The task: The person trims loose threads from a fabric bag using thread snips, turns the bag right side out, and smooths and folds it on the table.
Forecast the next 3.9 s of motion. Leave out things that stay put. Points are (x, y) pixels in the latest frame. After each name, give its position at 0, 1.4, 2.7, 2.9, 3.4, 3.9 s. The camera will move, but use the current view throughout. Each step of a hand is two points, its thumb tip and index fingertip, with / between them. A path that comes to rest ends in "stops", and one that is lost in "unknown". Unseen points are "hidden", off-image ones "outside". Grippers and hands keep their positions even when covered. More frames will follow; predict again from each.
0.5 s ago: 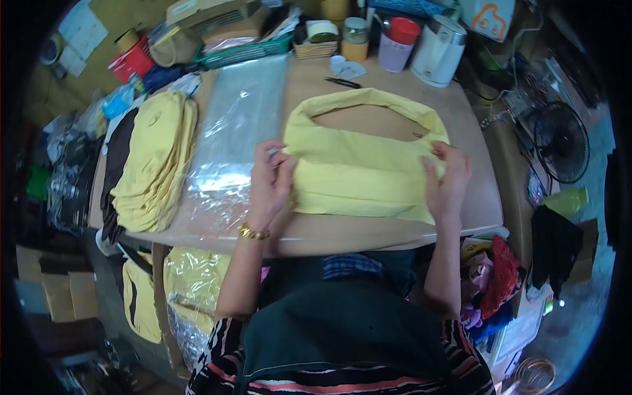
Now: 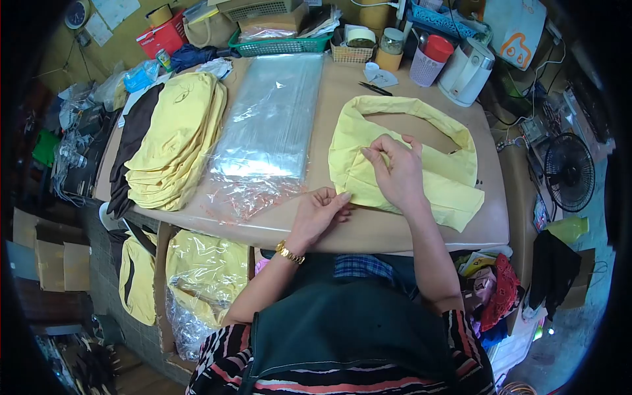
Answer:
yellow fabric shoulder bag: (407, 174) (391, 183) (401, 167) (409, 168) (402, 173) (392, 174)
left hand: (347, 193)/(345, 203) (313, 163)/(307, 163) (446, 181)/(439, 179) (450, 197)/(445, 183) (324, 184)/(326, 171) (312, 199)/(319, 196)
right hand: (365, 152)/(373, 152) (452, 177)/(455, 179) (407, 241)/(416, 220) (457, 213)/(471, 204) (455, 198)/(462, 196) (454, 213)/(453, 208)

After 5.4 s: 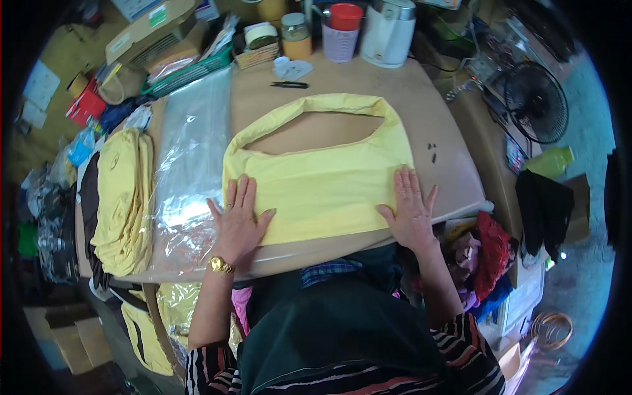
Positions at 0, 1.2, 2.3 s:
yellow fabric shoulder bag: (320, 180) (333, 184) (331, 185)
left hand: (273, 214)/(251, 181) (406, 187)/(410, 156) (407, 240)/(421, 205)
right hand: (378, 209)/(400, 174) (425, 203)/(423, 197) (416, 163)/(421, 169)

